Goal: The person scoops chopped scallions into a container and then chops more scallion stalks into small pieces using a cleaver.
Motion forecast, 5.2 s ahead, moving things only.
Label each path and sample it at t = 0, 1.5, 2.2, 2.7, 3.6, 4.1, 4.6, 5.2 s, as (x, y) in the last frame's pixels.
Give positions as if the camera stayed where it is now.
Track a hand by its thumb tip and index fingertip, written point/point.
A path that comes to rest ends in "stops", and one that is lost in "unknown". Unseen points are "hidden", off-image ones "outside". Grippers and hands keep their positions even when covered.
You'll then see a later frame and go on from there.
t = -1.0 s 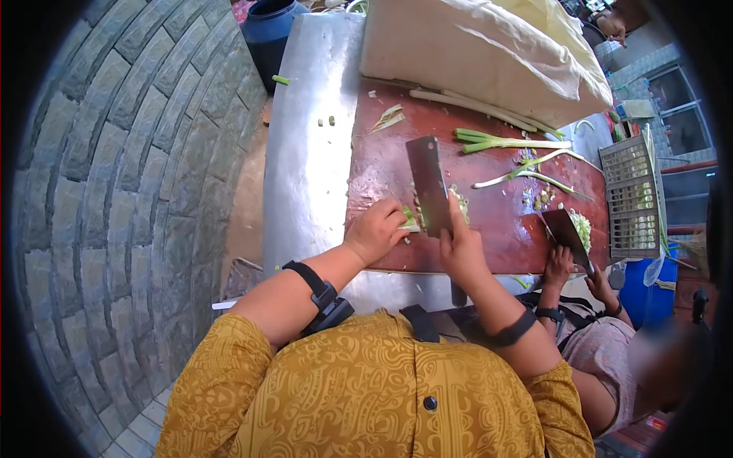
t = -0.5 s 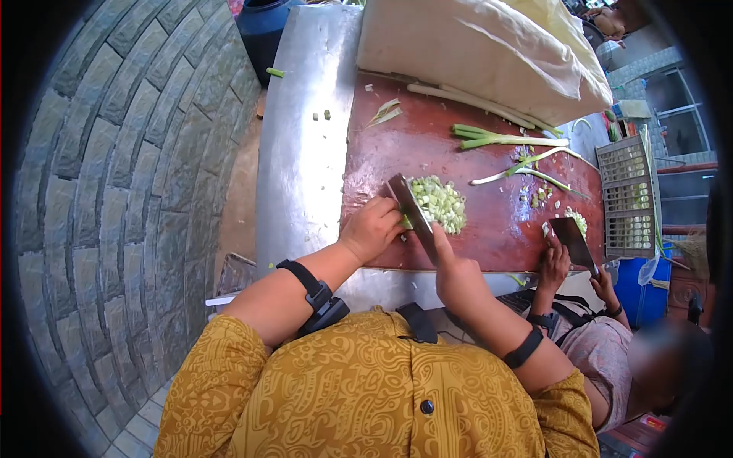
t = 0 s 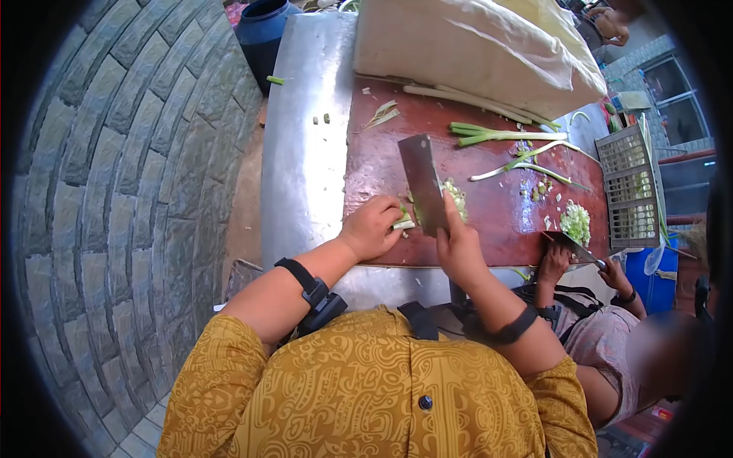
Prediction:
steel cleaver: (423, 185) (412, 211) (396, 196) (413, 178) (406, 213) (406, 182) (406, 215) (412, 183)
right hand: (441, 232)/(448, 191) (445, 256)/(439, 215) (430, 241)/(420, 198) (434, 224)/(438, 183) (443, 260)/(434, 218) (426, 228)/(432, 188) (439, 264)/(433, 220) (428, 228)/(435, 189)

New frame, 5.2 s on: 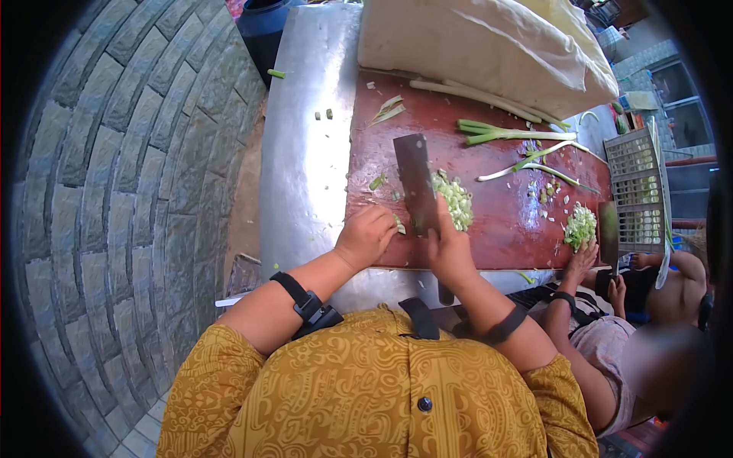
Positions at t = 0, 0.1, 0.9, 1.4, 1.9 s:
steel cleaver: (417, 184) (414, 186) (393, 187) (401, 211) (384, 188)
right hand: (432, 232)/(441, 192) (435, 236)/(443, 195) (420, 240)/(419, 197) (431, 260)/(429, 216) (413, 242)/(412, 197)

